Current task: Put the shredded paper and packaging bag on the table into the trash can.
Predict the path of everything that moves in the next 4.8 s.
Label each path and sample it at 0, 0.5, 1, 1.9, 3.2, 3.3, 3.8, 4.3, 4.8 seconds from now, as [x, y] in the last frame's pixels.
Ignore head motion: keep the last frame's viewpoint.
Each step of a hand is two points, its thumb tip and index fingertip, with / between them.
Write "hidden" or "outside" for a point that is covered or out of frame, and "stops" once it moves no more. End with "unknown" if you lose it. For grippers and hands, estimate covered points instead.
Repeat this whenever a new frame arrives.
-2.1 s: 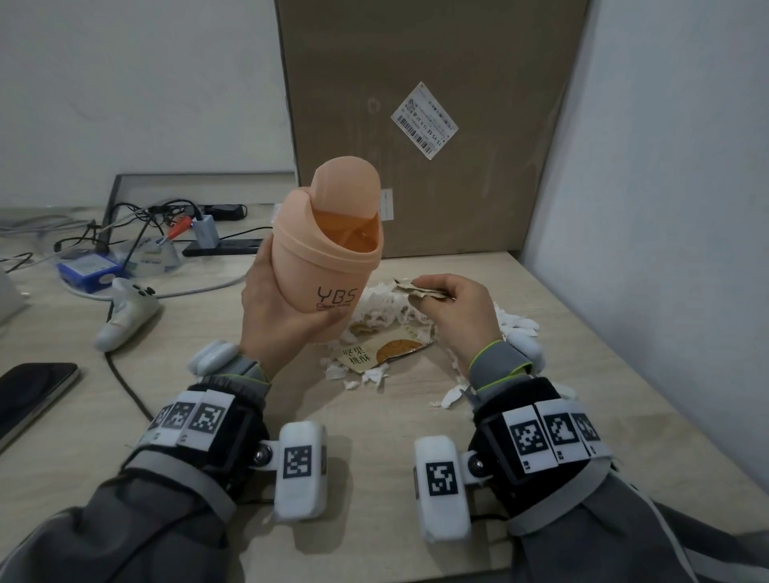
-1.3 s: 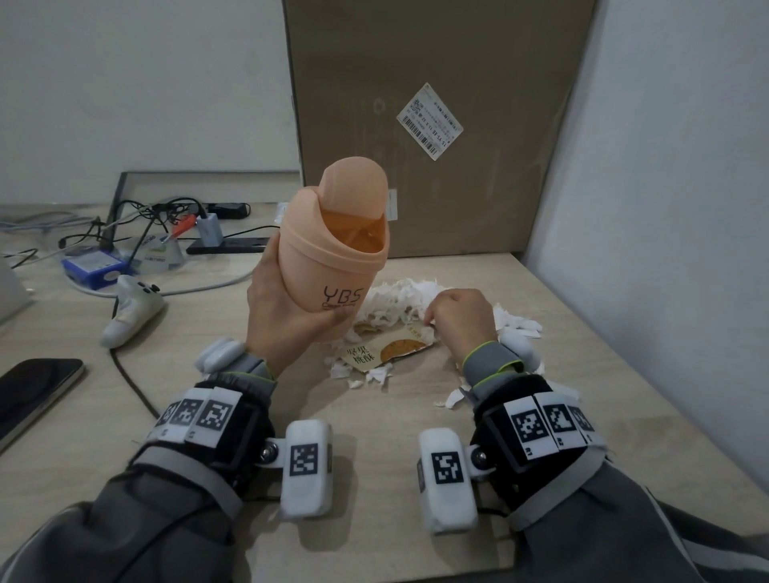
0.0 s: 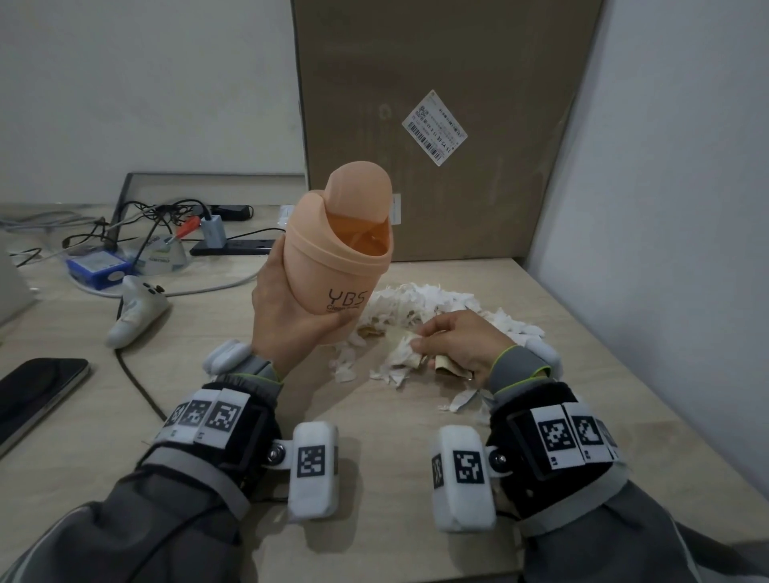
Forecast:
peach swing-lid mini trash can: [339, 257] [340, 257] [339, 256] [337, 256] [363, 265] [364, 266] [383, 276] [391, 283] [385, 278]
small beige wrapper piece: [452, 367] [444, 376] [445, 356] [447, 320] [430, 276] [426, 276] [420, 280] [420, 288] [412, 285]
beige printed snack bag: [404, 353] [399, 348] [383, 348] [436, 297] [449, 241] [443, 246] [422, 257] [416, 272] [415, 266]
left hand: [360, 306]/[287, 234] [360, 306]/[288, 233] [361, 305]/[290, 233] [358, 308]/[287, 234] [373, 326]/[315, 237] [374, 326]/[317, 238] [384, 343]/[349, 239] [384, 350]/[355, 240] [383, 344]/[347, 240]
right hand: [410, 347]/[416, 341] [409, 350]/[414, 348] [415, 354]/[395, 366] [462, 287]/[450, 282] [443, 259]/[450, 244] [440, 260]/[448, 252] [436, 270]/[437, 254] [413, 286]/[410, 279] [423, 286]/[416, 282]

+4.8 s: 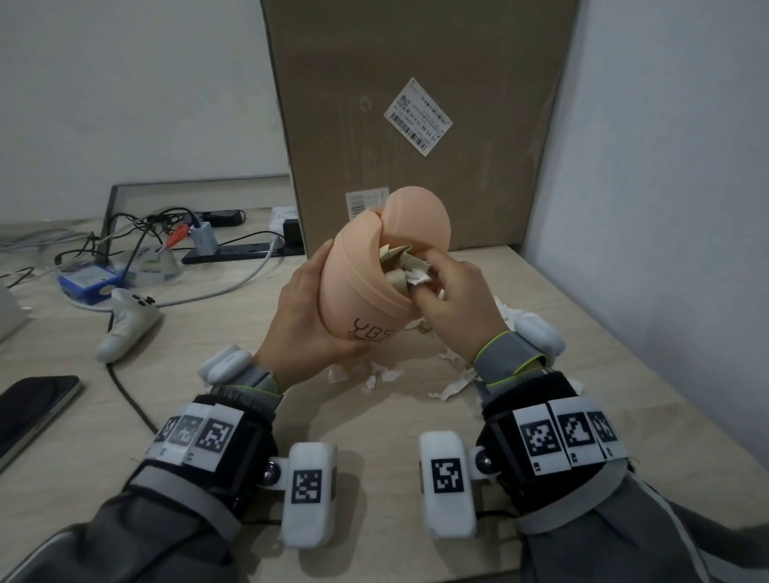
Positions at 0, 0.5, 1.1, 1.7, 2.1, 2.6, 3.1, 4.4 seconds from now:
peach swing-lid mini trash can: [371, 274] [377, 278] [370, 271] [353, 253] [326, 247] [310, 246] [297, 243] [320, 247]
beige printed snack bag: [400, 260] [408, 290] [388, 268] [367, 246] [340, 229] [325, 225] hidden hidden
pile of white shredded paper: [437, 341] [437, 341] [437, 341] [437, 341] [437, 341] [448, 330] [419, 312] [430, 309]
left hand: [372, 343]/[330, 238] [371, 345]/[332, 240] [373, 337]/[325, 239] [364, 320]/[305, 229] [350, 306]/[283, 232] [338, 305]/[268, 234] [329, 298]/[253, 237] [343, 310]/[277, 230]
right hand: [409, 280]/[402, 277] [417, 288]/[397, 275] [426, 262]/[384, 271] [520, 227]/[455, 256] [518, 252]/[503, 313] [482, 338]/[484, 377] [460, 278]/[466, 296] [470, 270]/[468, 266]

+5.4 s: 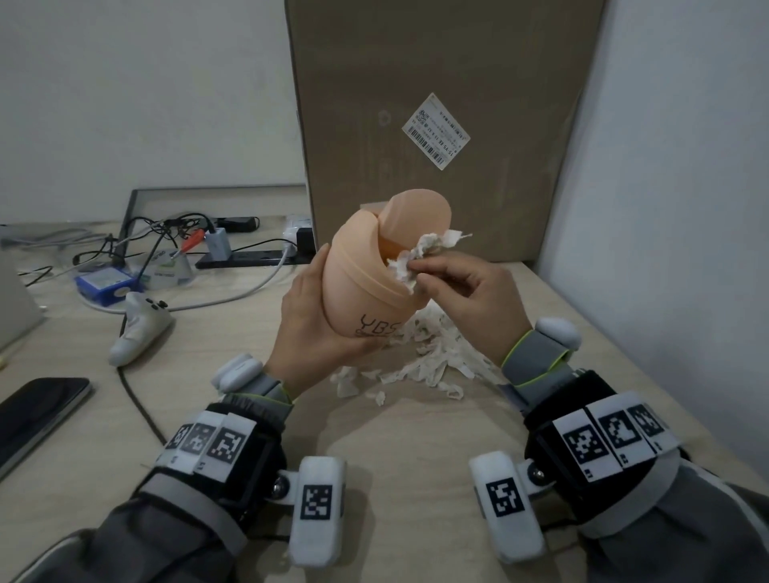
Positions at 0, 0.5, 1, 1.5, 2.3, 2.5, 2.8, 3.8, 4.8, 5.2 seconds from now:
peach swing-lid mini trash can: [374, 273] [372, 269] [372, 266] [373, 271] [380, 275] [377, 272] [380, 276] [346, 260] [336, 267] [342, 266]
clump of white paper shreds: [421, 255] [415, 256] [425, 265] [421, 265] [399, 271] [391, 268] hidden hidden hidden hidden
left hand: [388, 337]/[329, 245] [382, 338]/[325, 246] [383, 338]/[327, 241] [385, 339]/[327, 248] [388, 342]/[330, 250] [387, 339]/[326, 249] [388, 344]/[334, 251] [368, 320]/[297, 244] stops
right hand: [421, 276]/[411, 259] [422, 277]/[416, 265] [441, 267]/[448, 258] [453, 260]/[445, 249] [427, 263]/[387, 282] [455, 250]/[414, 274] [422, 276]/[388, 291] [557, 262]/[540, 313] [471, 372]/[474, 331] [478, 348]/[473, 337]

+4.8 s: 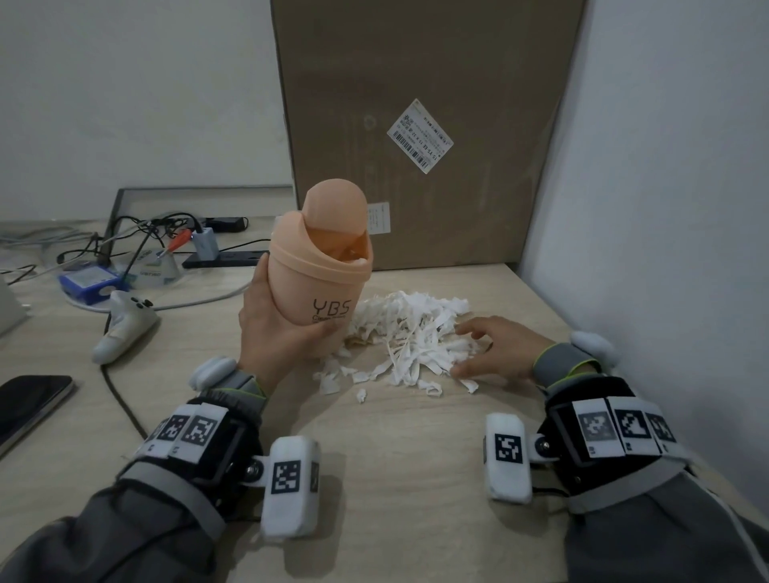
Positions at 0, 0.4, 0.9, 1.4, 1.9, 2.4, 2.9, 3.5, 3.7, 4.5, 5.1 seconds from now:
peach swing-lid mini trash can: [320, 267] [325, 266] [344, 272] [349, 273] [375, 285] [371, 277] [365, 276] [377, 284] [380, 286] [376, 281] [357, 272]
small bunch of white paper strips: hidden [457, 333] [467, 280] [469, 268] [407, 294] [392, 306] [392, 303] [421, 277] [414, 289] hidden hidden
left hand: [341, 319]/[272, 249] [345, 321]/[278, 248] [356, 331]/[293, 251] [359, 334]/[300, 250] [379, 350]/[333, 249] [379, 341]/[322, 251] [378, 337]/[315, 253] [379, 348]/[331, 253] [380, 353]/[339, 252] [379, 350]/[332, 253] [366, 336]/[308, 250]
right hand: [450, 369]/[454, 330] [457, 347]/[453, 336] [478, 280]/[472, 270] [479, 269]/[481, 264] [414, 287]/[413, 275] [444, 260]/[407, 269] [375, 331]/[396, 275] [421, 278]/[422, 277] [416, 288]/[406, 279] [414, 276]/[392, 286] [450, 358]/[455, 324]

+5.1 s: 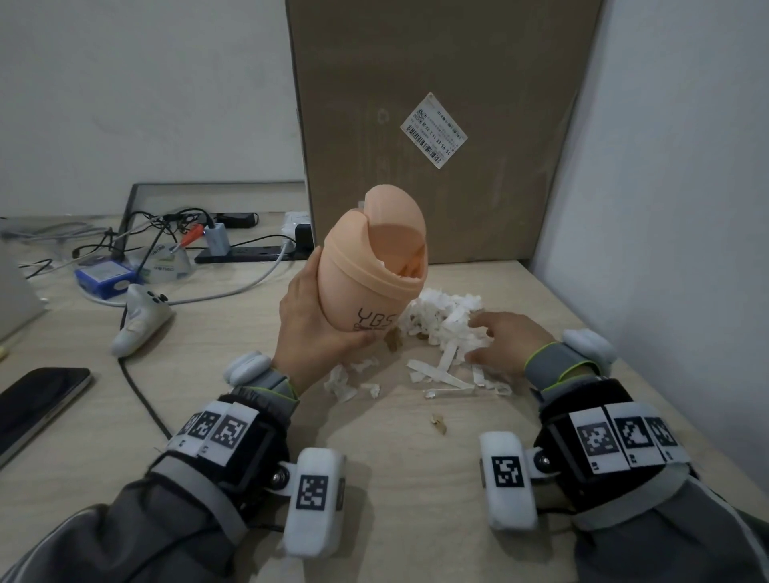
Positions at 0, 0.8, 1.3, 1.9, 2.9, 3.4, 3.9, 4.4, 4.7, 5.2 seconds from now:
peach swing-lid mini trash can: [371, 267] [379, 269] [400, 284] [393, 277] [397, 282] [360, 264] [330, 254] [284, 249] [251, 244] [246, 248]
pile of white shredded paper: [442, 323] [442, 323] [442, 323] [442, 323] [442, 323] [442, 323] [430, 316] [414, 313] [400, 312] [404, 311]
tuft of white paper shreds: [471, 337] [473, 257] [430, 275] [425, 291] hidden hidden hidden hidden hidden hidden
left hand: [380, 332]/[321, 245] [385, 335]/[325, 247] [396, 350]/[357, 250] [396, 345]/[347, 250] [394, 348]/[352, 250] [378, 321]/[311, 247] [356, 305]/[281, 246] [320, 290]/[237, 246] [291, 284]/[207, 243] [281, 288]/[197, 249]
right hand: [464, 355]/[469, 320] [483, 266]/[482, 255] [431, 285]/[447, 282] [466, 259]/[429, 272] [461, 266]/[414, 301] [510, 315]/[520, 358] [452, 311]/[452, 345] [433, 328]/[420, 346] [383, 323]/[361, 345] [391, 307]/[382, 323]

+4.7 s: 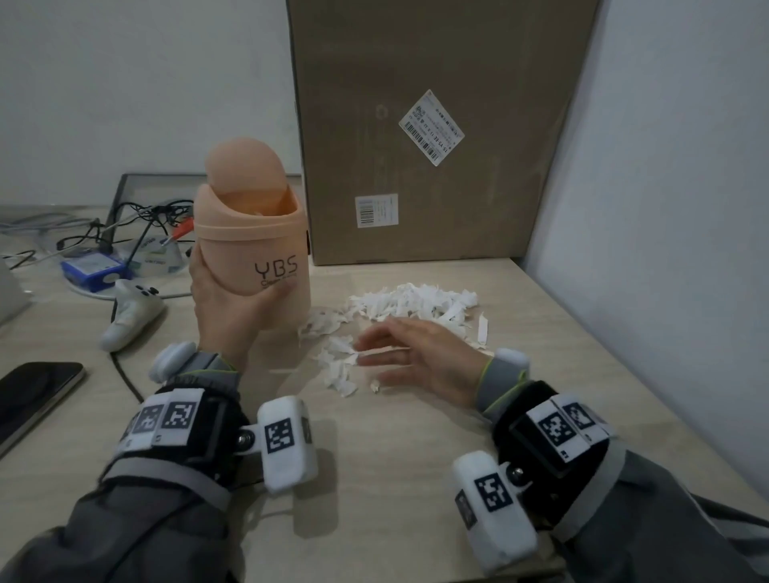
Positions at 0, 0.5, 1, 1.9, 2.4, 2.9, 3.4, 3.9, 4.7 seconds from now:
peach swing-lid mini trash can: [251, 237] [245, 241] [207, 242] [280, 249] [321, 257] [333, 265] [370, 270] [388, 278] [377, 269]
pile of white shredded paper: [413, 307] [409, 306] [403, 305] [414, 313] [420, 308] [418, 310] [436, 335] stops
left hand: [293, 278]/[205, 236] [281, 282]/[195, 242] [249, 280]/[160, 250] [309, 296]/[239, 241] [342, 310]/[280, 243] [345, 318]/[292, 245] [375, 336]/[328, 239] [382, 346]/[344, 242] [384, 335]/[332, 243]
right hand: [386, 318]/[363, 340] [391, 302]/[381, 318] [302, 276]/[275, 308] [453, 294]/[446, 288] [418, 342]/[420, 321] [447, 296]/[436, 291] [417, 272]/[413, 256] [411, 271]/[403, 308] [436, 257]/[412, 274]

